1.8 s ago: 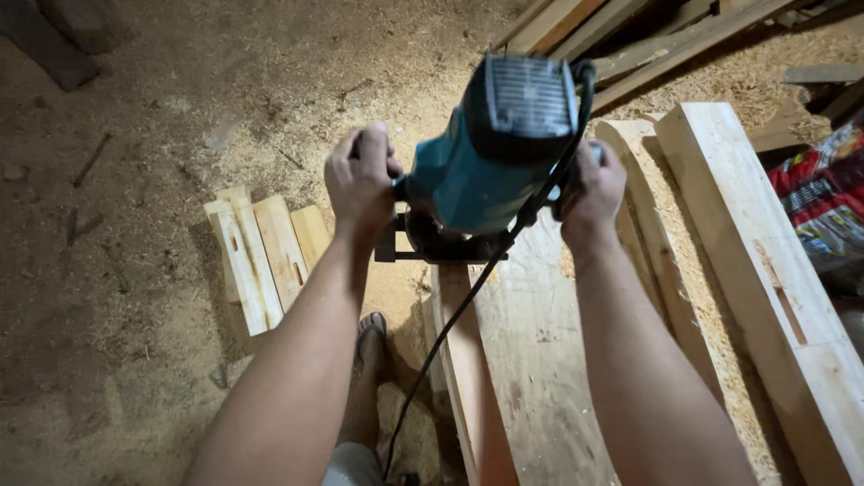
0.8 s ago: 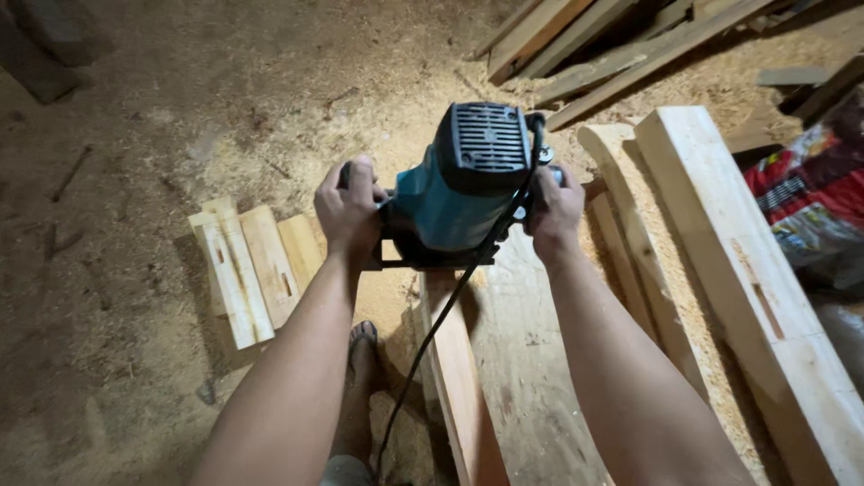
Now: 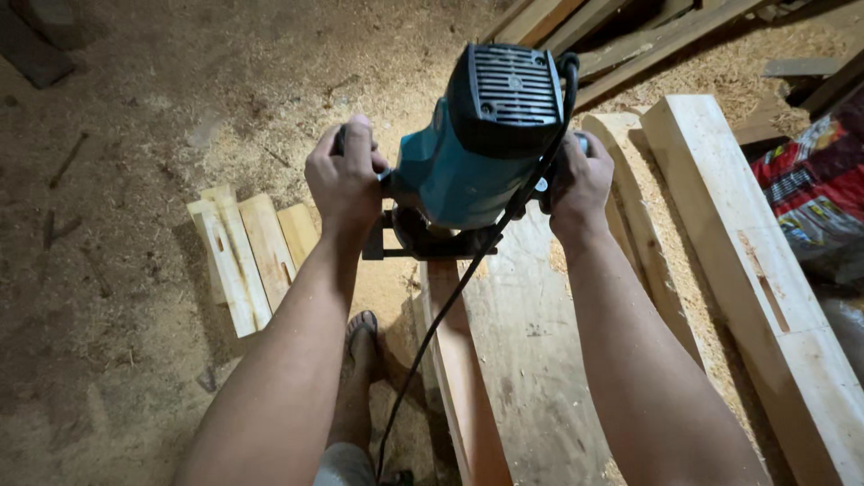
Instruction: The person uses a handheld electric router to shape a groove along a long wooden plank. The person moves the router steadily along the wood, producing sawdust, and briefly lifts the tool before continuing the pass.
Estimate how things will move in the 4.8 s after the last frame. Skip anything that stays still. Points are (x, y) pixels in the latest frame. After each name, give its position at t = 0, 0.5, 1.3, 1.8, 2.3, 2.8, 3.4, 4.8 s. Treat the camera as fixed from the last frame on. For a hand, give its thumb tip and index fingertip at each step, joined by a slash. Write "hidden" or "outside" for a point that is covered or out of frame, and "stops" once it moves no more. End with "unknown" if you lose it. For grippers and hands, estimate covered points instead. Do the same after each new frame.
teal and black electric router: (479, 165) (476, 161) (475, 164) (474, 157) (472, 159) (472, 160) (463, 174) (469, 165)
left hand: (358, 117)/(374, 141) (357, 117)/(371, 148) (357, 129)/(370, 156) (356, 117)/(370, 147) (355, 115)/(371, 150) (355, 117)/(370, 149) (358, 135)/(373, 152) (357, 124)/(371, 152)
right hand: (566, 127)/(557, 138) (561, 127)/(553, 140) (560, 141)/(555, 149) (563, 131)/(558, 139) (563, 126)/(555, 131) (557, 128)/(553, 144) (546, 143)/(544, 155) (553, 133)/(549, 141)

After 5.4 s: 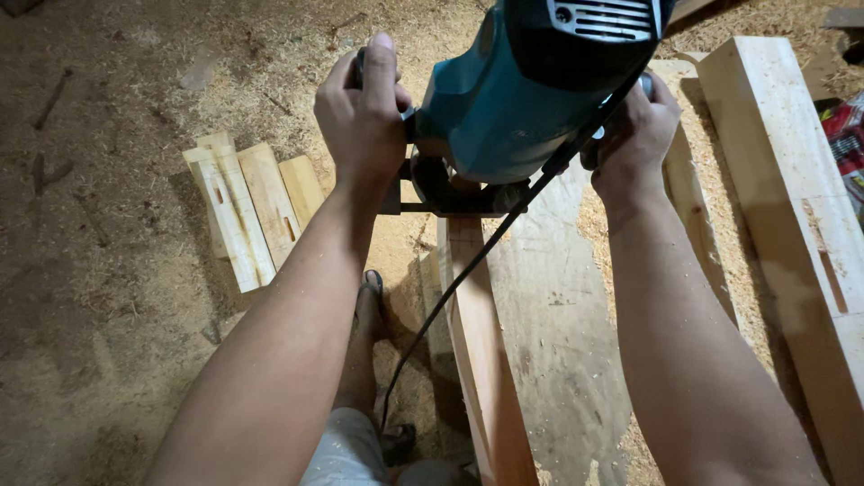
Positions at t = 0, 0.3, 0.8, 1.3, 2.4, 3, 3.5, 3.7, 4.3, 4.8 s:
teal and black electric router: (516, 103) (515, 104) (514, 104) (513, 104) (503, 127) (514, 100) (513, 101) (512, 102) (507, 111) (514, 98)
left hand: (380, 43)/(396, 87) (381, 41)/(397, 87) (381, 42)/(397, 85) (381, 45)/(398, 88) (379, 70)/(395, 97) (379, 42)/(397, 84) (381, 39)/(398, 79) (380, 38)/(397, 82) (380, 49)/(397, 80) (380, 28)/(396, 78)
right hand: (625, 72)/(615, 82) (623, 67)/(615, 74) (624, 68)/(616, 71) (617, 70)/(610, 70) (593, 93)/(591, 98) (618, 67)/(613, 74) (617, 69)/(611, 73) (616, 68)/(609, 70) (607, 78)/(606, 88) (622, 61)/(617, 77)

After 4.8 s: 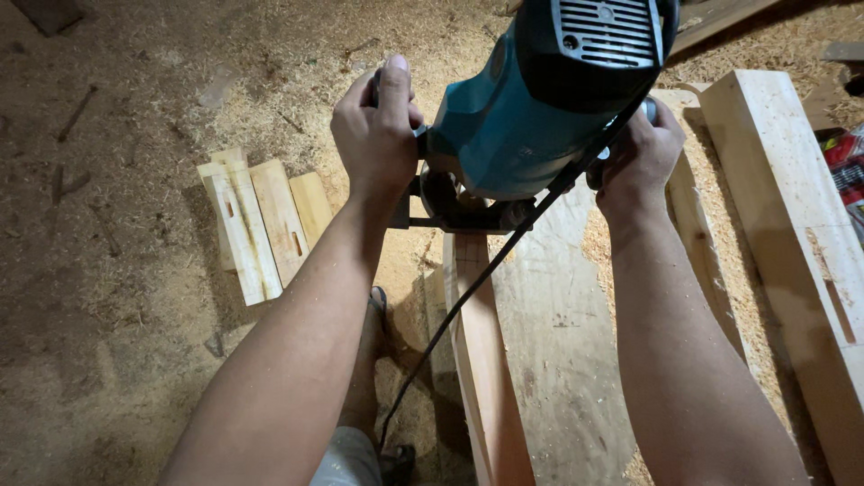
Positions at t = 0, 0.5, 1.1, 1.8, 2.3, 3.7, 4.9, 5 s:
teal and black electric router: (522, 123) (523, 121) (511, 138) (522, 119) (522, 120) (524, 117) (519, 124) (518, 125)
left hand: (397, 57)/(410, 102) (396, 58)/(411, 103) (396, 81)/(408, 116) (397, 55)/(411, 96) (397, 61)/(412, 99) (395, 56)/(410, 98) (397, 61)/(411, 100) (395, 65)/(412, 99)
right hand: (627, 89)/(622, 104) (625, 92)/(618, 95) (609, 109)/(604, 119) (626, 91)/(620, 98) (625, 92)/(616, 97) (633, 97)/(625, 105) (622, 95)/(616, 105) (621, 96)/(613, 105)

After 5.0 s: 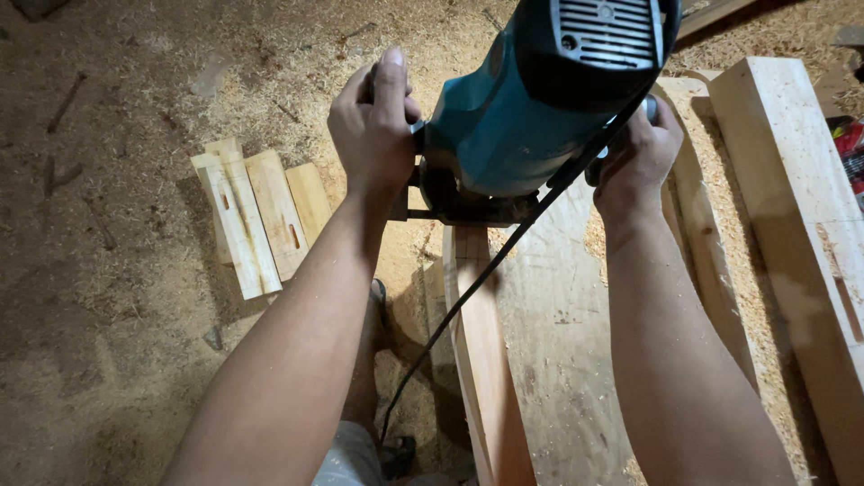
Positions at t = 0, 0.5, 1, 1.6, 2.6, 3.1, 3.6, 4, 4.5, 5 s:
teal and black electric router: (521, 119) (520, 121) (526, 119) (521, 129) (520, 130) (512, 139) (514, 150) (521, 126) (522, 130) (516, 132)
left hand: (391, 55)/(409, 92) (396, 59)/(406, 99) (394, 55)/(405, 105) (397, 64)/(407, 108) (397, 64)/(407, 105) (397, 74)/(407, 117) (399, 85)/(412, 110) (393, 63)/(404, 101) (397, 67)/(406, 107) (394, 69)/(402, 112)
right hand: (630, 87)/(621, 96) (628, 95)/(622, 100) (645, 91)/(636, 105) (637, 102)/(628, 120) (635, 99)/(625, 121) (622, 111)/(618, 121) (618, 113)/(617, 120) (631, 104)/(629, 105) (628, 109)/(625, 111) (622, 119)/(621, 119)

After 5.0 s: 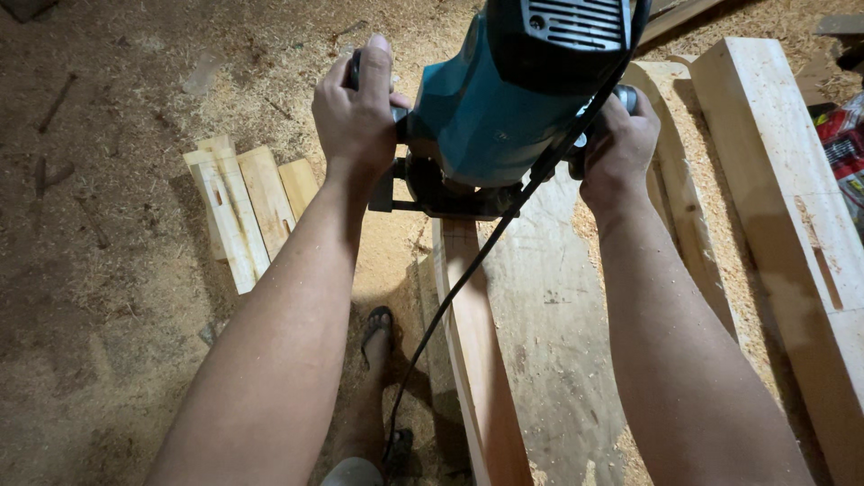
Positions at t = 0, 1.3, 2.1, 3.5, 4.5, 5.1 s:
teal and black electric router: (498, 107) (490, 127) (500, 112) (496, 117) (499, 113) (493, 126)
left hand: (376, 42)/(386, 88) (376, 69)/(388, 101) (369, 50)/(383, 97) (376, 58)/(387, 98) (372, 52)/(385, 101) (374, 66)/(387, 105)

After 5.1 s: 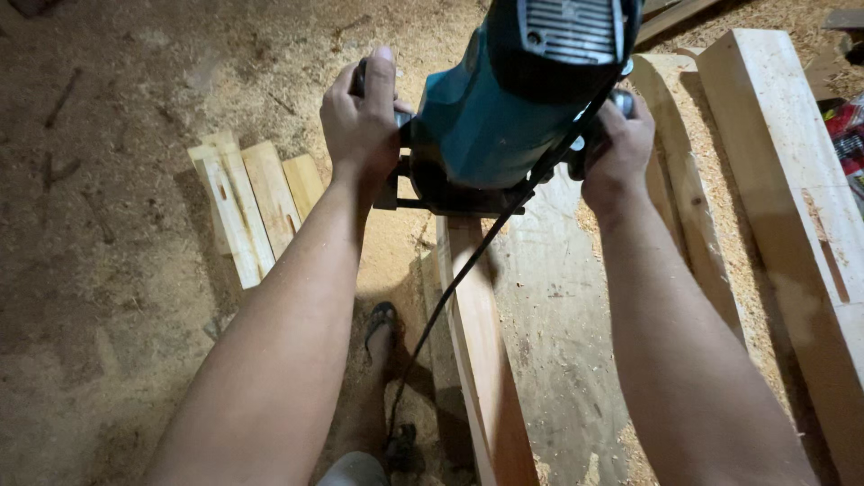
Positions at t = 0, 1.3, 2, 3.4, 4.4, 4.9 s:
right hand: (595, 93)/(595, 91) (588, 102)/(592, 110) (602, 99)/(603, 102) (606, 104)/(605, 97) (599, 102)/(601, 103) (615, 99)/(612, 95)

